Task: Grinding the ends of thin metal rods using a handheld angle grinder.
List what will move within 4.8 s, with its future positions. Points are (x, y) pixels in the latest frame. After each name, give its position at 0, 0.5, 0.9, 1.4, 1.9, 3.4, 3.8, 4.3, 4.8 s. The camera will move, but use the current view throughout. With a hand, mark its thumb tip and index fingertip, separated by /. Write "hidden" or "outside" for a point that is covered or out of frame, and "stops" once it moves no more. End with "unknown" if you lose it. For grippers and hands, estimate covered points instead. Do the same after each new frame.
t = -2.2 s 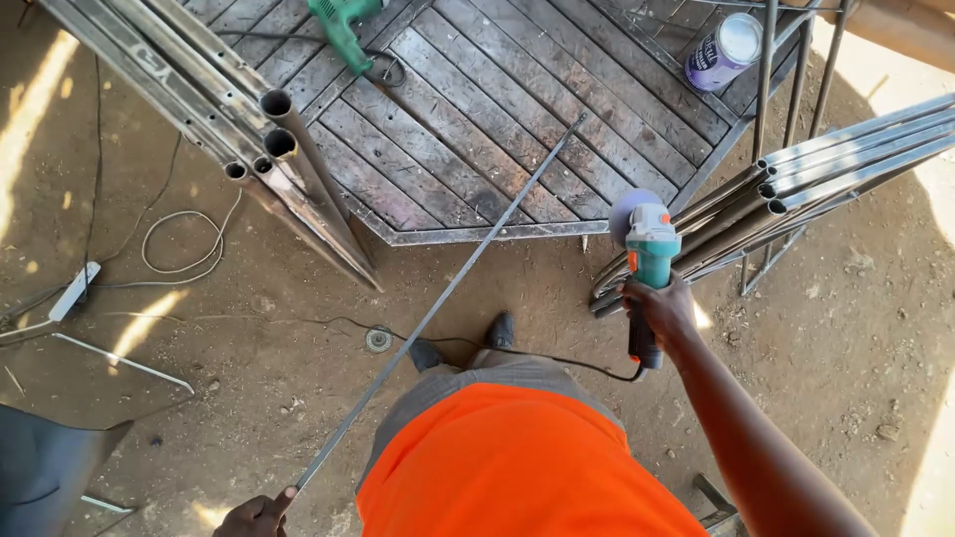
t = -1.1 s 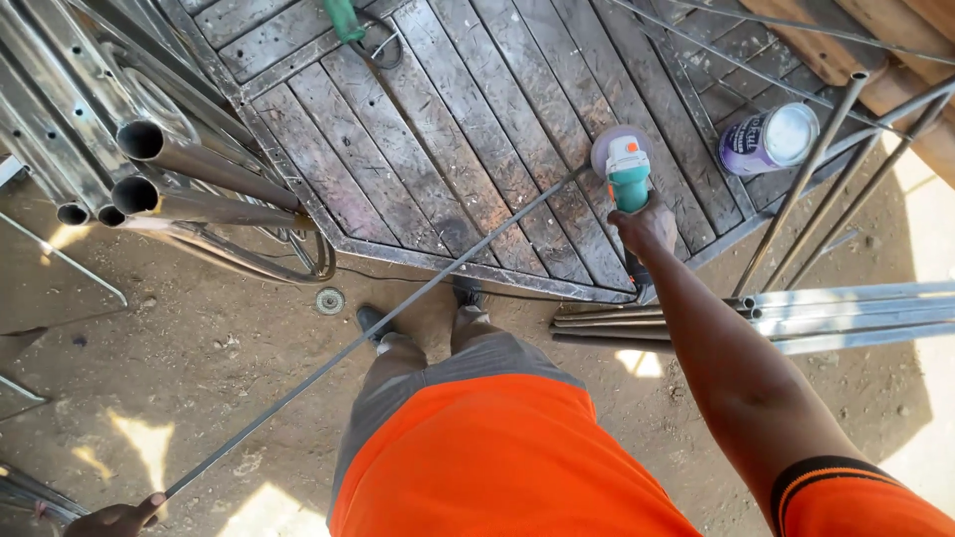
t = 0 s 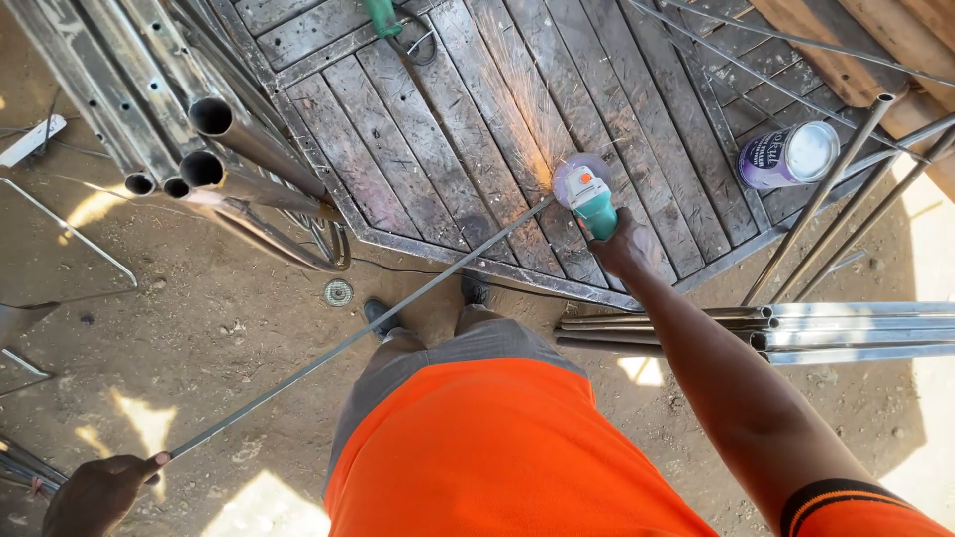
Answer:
teal angle grinder: (598, 218) (553, 238) (511, 270) (509, 263) (581, 219) (560, 233) (503, 272) (551, 247) (580, 252)
long thin metal rod: (294, 379) (307, 369) (308, 367) (306, 368) (298, 376) (303, 366) (303, 366) (297, 370) (314, 364)
left hand: (164, 447)/(159, 487) (171, 445)/(166, 475) (181, 443)/(177, 470) (180, 444)/(177, 471) (177, 450)/(173, 479) (179, 442)/(176, 467) (182, 436)/(180, 461) (180, 442)/(178, 467) (181, 449)/(174, 485)
right hand: (589, 244)/(614, 213) (552, 266)/(572, 232) (516, 301)/(530, 271) (513, 293)/(528, 267) (576, 248)/(599, 225) (557, 262)/(581, 240) (509, 302)/(524, 277) (549, 275)/(571, 247) (560, 277)/(580, 256)

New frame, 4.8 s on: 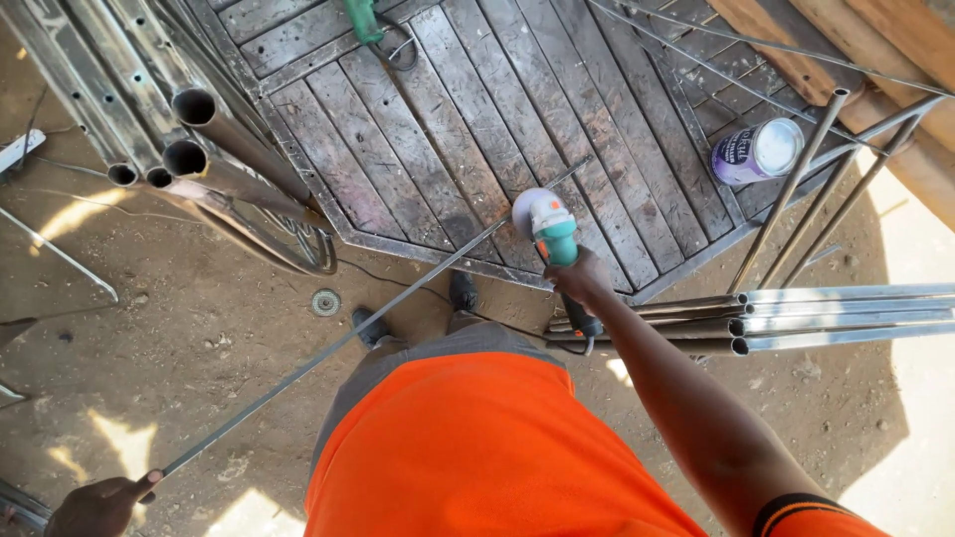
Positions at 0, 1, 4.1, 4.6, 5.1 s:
teal angle grinder: (560, 251) (559, 254) (601, 206) (502, 303) (427, 383)
long thin metal rod: (298, 371) hidden hidden (330, 375) (379, 360)
right hand: (541, 275)/(561, 255) (548, 275)/(556, 270) (579, 229)/(585, 227) (489, 327)/(496, 321) (419, 413)/(431, 391)

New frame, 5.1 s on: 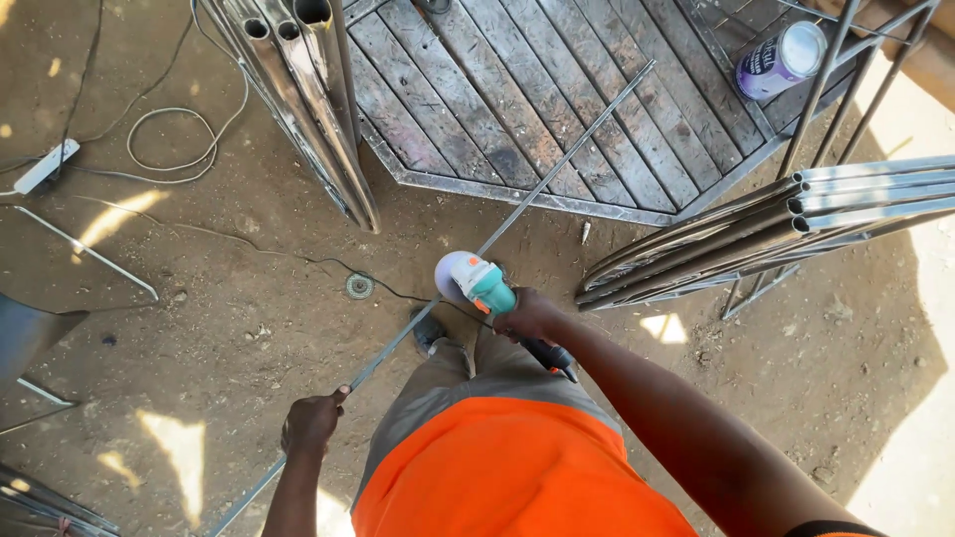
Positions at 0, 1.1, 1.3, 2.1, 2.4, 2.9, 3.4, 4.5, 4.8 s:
teal angle grinder: (498, 301) (609, 185) (607, 190) (592, 203) (605, 182) (577, 222) (563, 251) (626, 161) (599, 206)
long thin metal rod: (440, 298) (505, 226) (504, 225) (506, 225) (504, 223) (514, 220) (526, 210) (538, 191) (516, 212)
left hand: (348, 385)/(344, 417) (419, 307)/(412, 341) (419, 303)/(412, 342) (420, 303)/(415, 338) (426, 302)/(420, 334) (436, 299)/(425, 329) (446, 292)/(438, 318) (453, 284)/(447, 308) (455, 279)/(449, 297)
right hand: (495, 328)/(501, 311) (594, 207)/(601, 201) (596, 215)/(599, 210) (584, 223)/(591, 218) (593, 205)/(597, 202) (571, 247)/(573, 243) (562, 276)/(561, 266) (611, 184)/(615, 182) (591, 230)/(594, 226)

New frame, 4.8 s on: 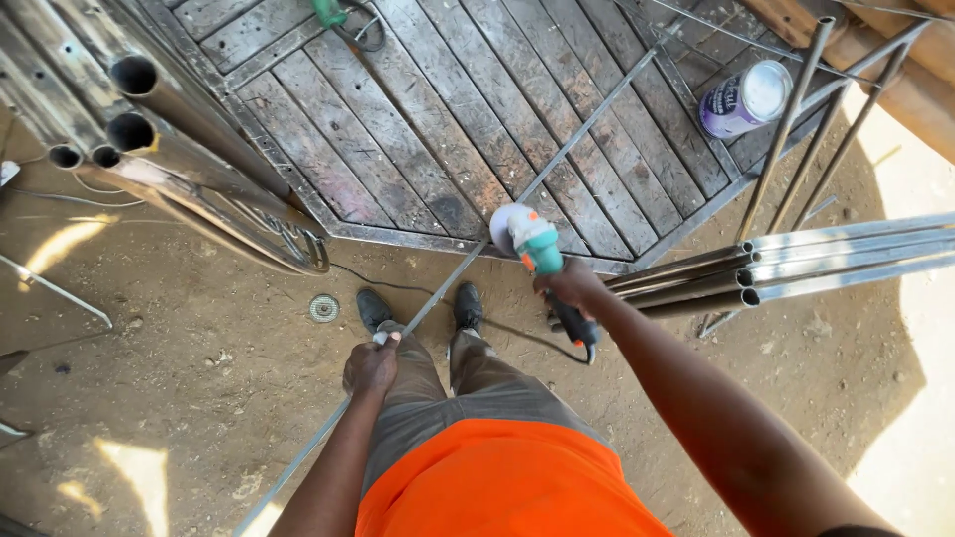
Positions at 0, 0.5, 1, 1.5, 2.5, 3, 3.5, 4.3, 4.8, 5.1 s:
teal angle grinder: (546, 263) (535, 274) (517, 301) (551, 256) (591, 184) (562, 238) (557, 244) (561, 297) (555, 273) (528, 283)
long thin metal rod: (463, 264) (474, 257) (490, 236) (491, 235) (494, 233) (490, 236) (490, 236) (486, 238) (494, 238) (464, 266)
left hand: (395, 339)/(391, 355) (407, 337)/(409, 339) (406, 329)/(411, 333) (404, 325)/(410, 330) (401, 325)/(406, 331) (401, 323)/(405, 329) (404, 321)/(409, 327) (377, 317)/(375, 320) (305, 433)/(306, 439) (295, 451)/(297, 466)
right hand: (537, 290)/(542, 283) (525, 303)/(531, 293) (512, 329)/(516, 313) (538, 287)/(546, 277) (577, 212)/(583, 209) (546, 263)/(552, 265) (539, 275)/(544, 271) (540, 329)/(552, 317) (538, 299)/(544, 292) (515, 307)/(519, 304)

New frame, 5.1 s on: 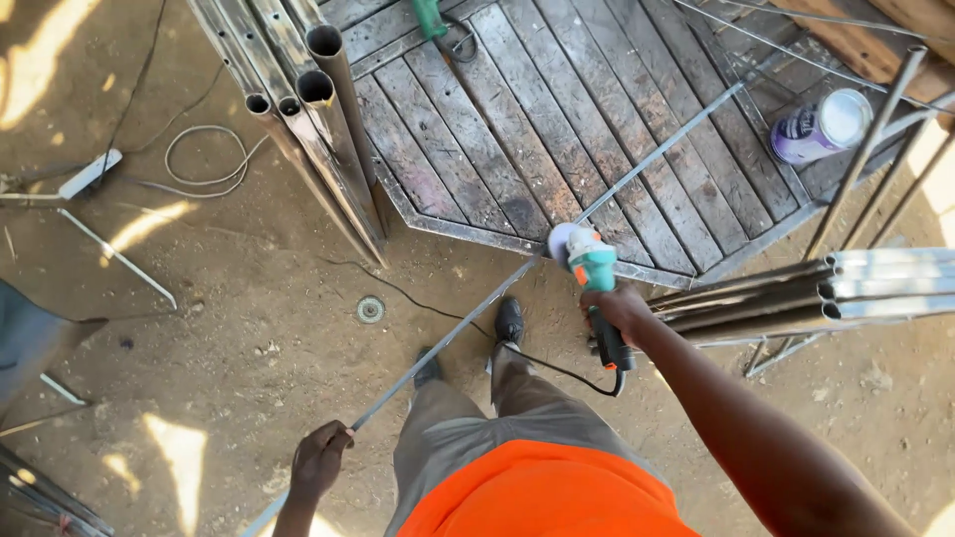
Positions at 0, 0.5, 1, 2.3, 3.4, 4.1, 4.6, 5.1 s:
teal angle grinder: (597, 282) (500, 381) (536, 370) (548, 378) (573, 375) (600, 354) (609, 336) (602, 337)
long thin metal rod: (525, 267) (492, 309) (497, 328) (531, 313) (548, 321) (539, 325) (534, 333) (541, 334)
left hand: (350, 430)/(351, 446) (356, 432)/(352, 455) (369, 454)/(367, 479) (382, 475)/(384, 500) (386, 476)/(377, 502) (381, 477)/(376, 503) (387, 485)/(382, 512) (397, 495)/(392, 524)
right hand: (582, 304)/(586, 302) (492, 414)/(497, 405) (524, 394)/(529, 384) (540, 411)/(544, 393) (562, 401)/(566, 383) (586, 381)/(594, 365) (594, 362)/(602, 354) (591, 362)/(597, 351)

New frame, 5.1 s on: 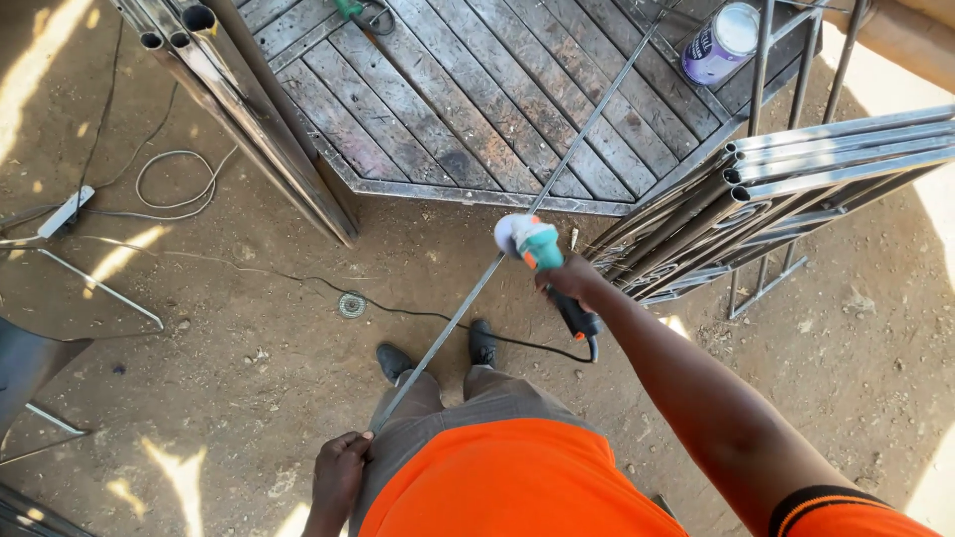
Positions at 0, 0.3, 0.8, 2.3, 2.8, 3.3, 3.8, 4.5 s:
teal angle grinder: (548, 264) (549, 278) (537, 279) (471, 341) (460, 340) (448, 344) (443, 339) (437, 366)
long thin metal rod: (489, 270) (489, 271) (483, 275) (478, 256) (474, 259) (468, 263) (462, 266) (449, 285)
left hand: (369, 436)/(366, 462) (370, 432)/(367, 459) (368, 430)/(368, 456) (351, 426)/(362, 440) stops
right hand: (540, 288)/(547, 281) (542, 306)/(550, 295) (529, 307)/(545, 281) (479, 376)/(488, 342) (468, 376)/(480, 341) (459, 377)/(469, 343) (458, 374)/(467, 339) (453, 391)/(461, 359)

